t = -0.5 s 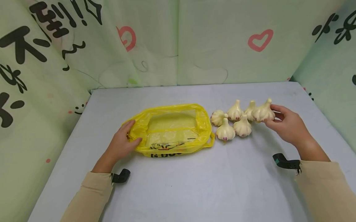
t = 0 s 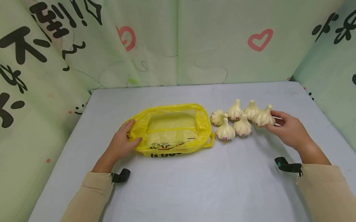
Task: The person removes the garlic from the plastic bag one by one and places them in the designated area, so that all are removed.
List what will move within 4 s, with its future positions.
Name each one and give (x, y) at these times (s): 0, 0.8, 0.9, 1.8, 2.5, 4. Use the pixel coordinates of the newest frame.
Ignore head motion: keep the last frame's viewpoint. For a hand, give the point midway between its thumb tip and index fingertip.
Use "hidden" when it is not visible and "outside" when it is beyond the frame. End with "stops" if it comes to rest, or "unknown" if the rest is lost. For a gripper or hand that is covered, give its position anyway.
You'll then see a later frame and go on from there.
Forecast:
white garlic bulb: (264, 118) (263, 125) (263, 125) (262, 127) (261, 126) (259, 126)
right hand: (269, 117) (269, 124) (268, 124) (268, 125) (266, 125) (264, 126)

